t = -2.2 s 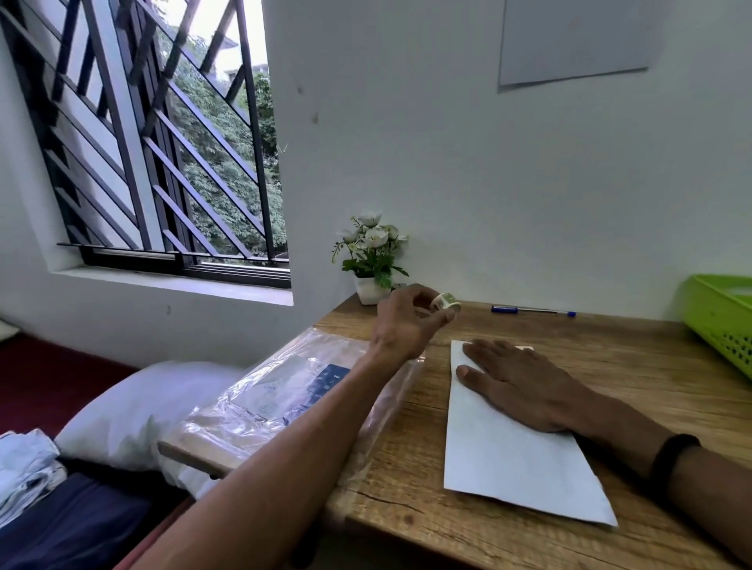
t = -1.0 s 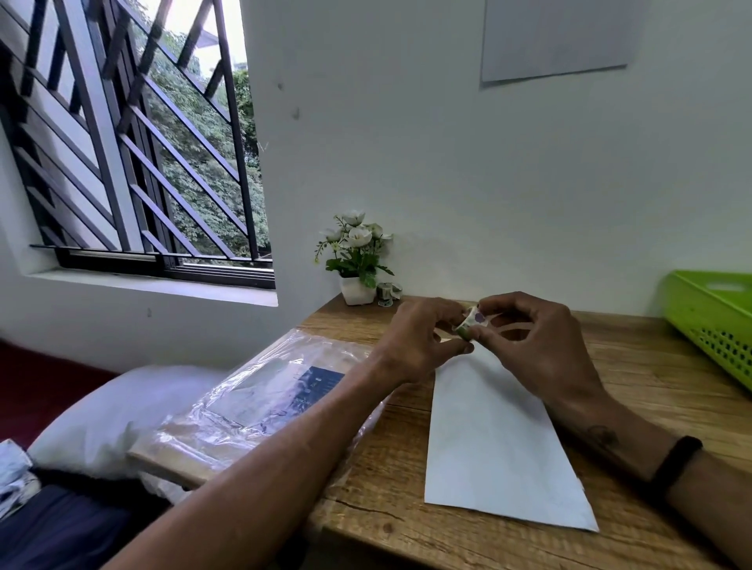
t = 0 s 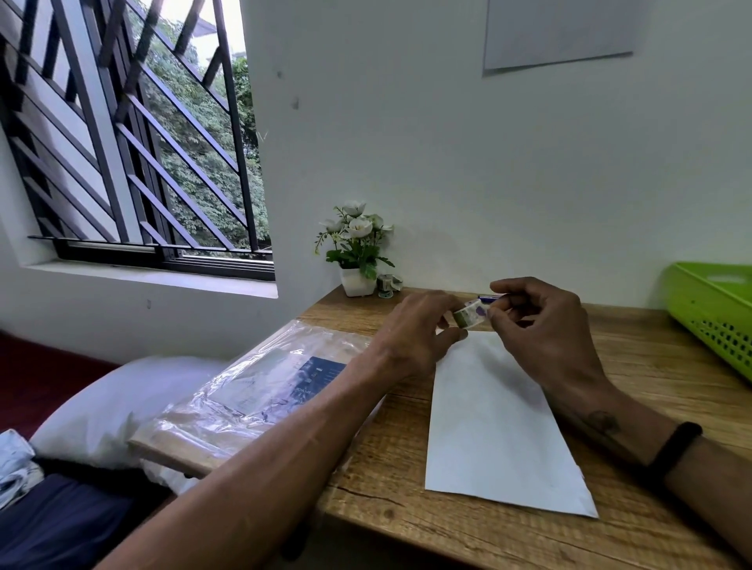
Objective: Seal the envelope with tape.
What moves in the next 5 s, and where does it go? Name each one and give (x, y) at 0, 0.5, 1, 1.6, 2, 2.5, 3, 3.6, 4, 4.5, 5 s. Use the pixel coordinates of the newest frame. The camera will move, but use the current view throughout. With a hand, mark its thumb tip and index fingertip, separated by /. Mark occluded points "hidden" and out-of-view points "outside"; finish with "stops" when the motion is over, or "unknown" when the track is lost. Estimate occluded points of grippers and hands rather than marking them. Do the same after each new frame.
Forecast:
white envelope: (493, 411) (493, 411) (493, 411) (493, 411) (493, 411) (493, 411) (493, 411) (493, 411) (493, 411) (493, 411) (485, 396)
small patterned tape roll: (466, 315) (461, 314) (450, 311) (426, 308) (426, 308) (433, 307) (471, 296) (509, 300) (581, 374) (613, 364) hidden
small piece of patterned tape: (482, 310) (477, 312) (477, 320) (493, 322) (496, 331) (494, 341) (495, 346) (512, 324) (523, 309) (553, 289) (535, 314)
left hand: (464, 326)/(462, 308) (457, 326)/(455, 307) (447, 326)/(444, 307) (434, 319)/(425, 300) (433, 325)/(426, 283) (443, 318)/(427, 284) (478, 306)/(459, 272) (509, 309)/(492, 283) (584, 387)/(568, 351) (617, 374)/(588, 339) (516, 377)/(460, 345)
right hand: (491, 311)/(493, 284) (488, 313)/(486, 288) (490, 313)/(486, 293) (497, 320)/(506, 307) (503, 328)/(493, 323) (490, 340)/(495, 334) (497, 344)/(500, 335) (511, 339)/(505, 334) (530, 318)/(529, 309) (555, 293)/(559, 287) (538, 312)/(541, 306)

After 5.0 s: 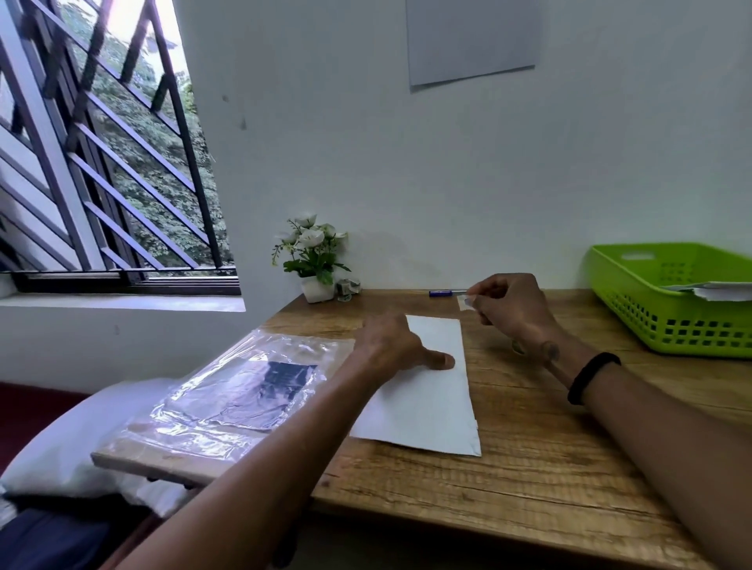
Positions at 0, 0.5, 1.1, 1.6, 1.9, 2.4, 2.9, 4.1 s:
white envelope: (421, 378) (390, 310) (415, 255) (387, 234) (385, 230) (388, 233) (390, 235) (378, 234)
small piece of patterned tape: (465, 302) (411, 314) (438, 286) (424, 308) (426, 305) (425, 307) (425, 305) (426, 298)
left hand: (451, 359)/(406, 337) (381, 277)/(357, 263) (414, 319)/(407, 303) (399, 289)/(384, 280) (402, 287)/(387, 279) (402, 288)/(389, 280) (403, 288)/(392, 279) (415, 300)/(396, 282)
right hand: (468, 300)/(470, 294) (411, 318)/(408, 312) (435, 287)/(436, 283) (422, 308)/(427, 304) (428, 300)/(431, 299) (428, 301)/(429, 297) (428, 298)/(430, 294) (418, 294)/(425, 283)

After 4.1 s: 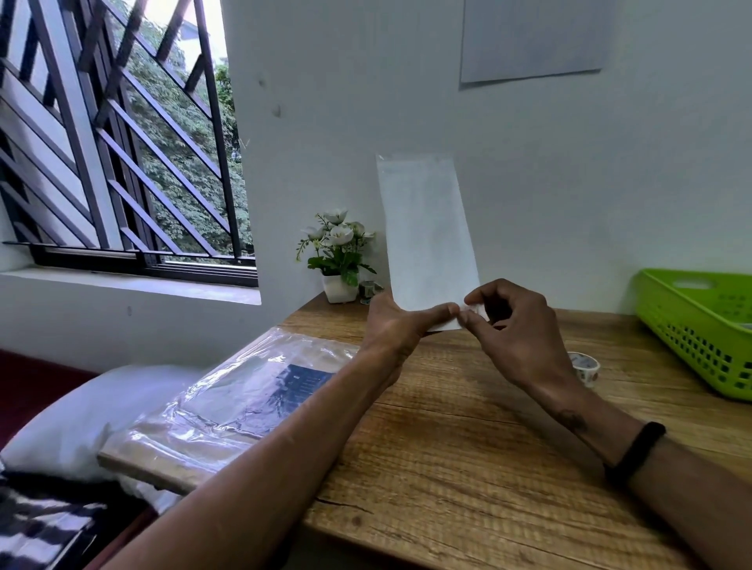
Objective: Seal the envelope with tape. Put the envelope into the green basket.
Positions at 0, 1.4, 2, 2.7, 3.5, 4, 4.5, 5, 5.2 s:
white envelope: (427, 240) (433, 227) (417, 226) (420, 229) (417, 235) (441, 251) (526, 304) (490, 291) (518, 305)
small piece of patterned tape: (469, 313) (467, 313) (462, 306) (471, 305) (466, 308) (478, 319) (475, 376) (406, 337) (418, 344)
left hand: (455, 313)/(434, 292) (451, 305)/(430, 281) (446, 300)/(426, 280) (454, 302)/(428, 284) (448, 304)/(426, 287) (449, 311)/(436, 295) (474, 334)/(461, 325) (418, 289)/(395, 282) (438, 295)/(417, 287)
right hand: (460, 308)/(468, 296) (469, 303)/(491, 282) (462, 305)/(482, 285) (458, 311)/(485, 283) (484, 301)/(494, 278) (497, 268)/(515, 261) (617, 254)/(640, 244) (586, 260)/(585, 269) (603, 279)/(612, 267)

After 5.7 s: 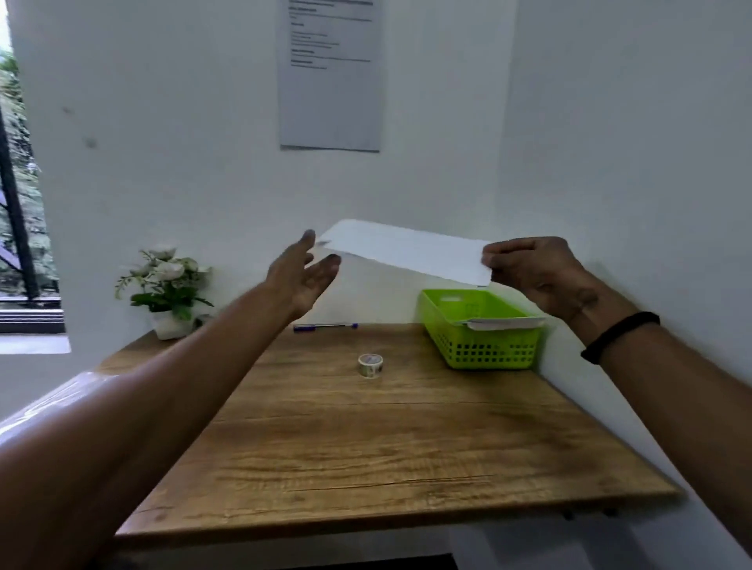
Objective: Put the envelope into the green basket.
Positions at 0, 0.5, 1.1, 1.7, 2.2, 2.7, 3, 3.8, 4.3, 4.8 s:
white envelope: (407, 250) (523, 293) (497, 307) (500, 321) (494, 308) (503, 307) (500, 319) (472, 321) (503, 322) (503, 322)
small patterned tape roll: (370, 365) hidden hidden hidden hidden hidden hidden hidden (368, 366) (373, 344)
left hand: (320, 235)/(322, 253) (514, 294)/(499, 274) (478, 300)/(477, 298) (493, 328)/(488, 309) (472, 306)/(484, 296) (482, 312)/(496, 292) (475, 315)/(485, 308) (433, 321)/(438, 307) (341, 368)/(347, 334) (338, 352)/(345, 326)
right hand: (483, 266)/(486, 259) (539, 303)/(545, 287) (523, 301)/(523, 293) (532, 331)/(521, 314) (538, 312)/(521, 309) (556, 322)/(532, 300) (555, 339)/(534, 315) (481, 320)/(484, 308) (358, 377)/(381, 350) (364, 350)/(380, 338)

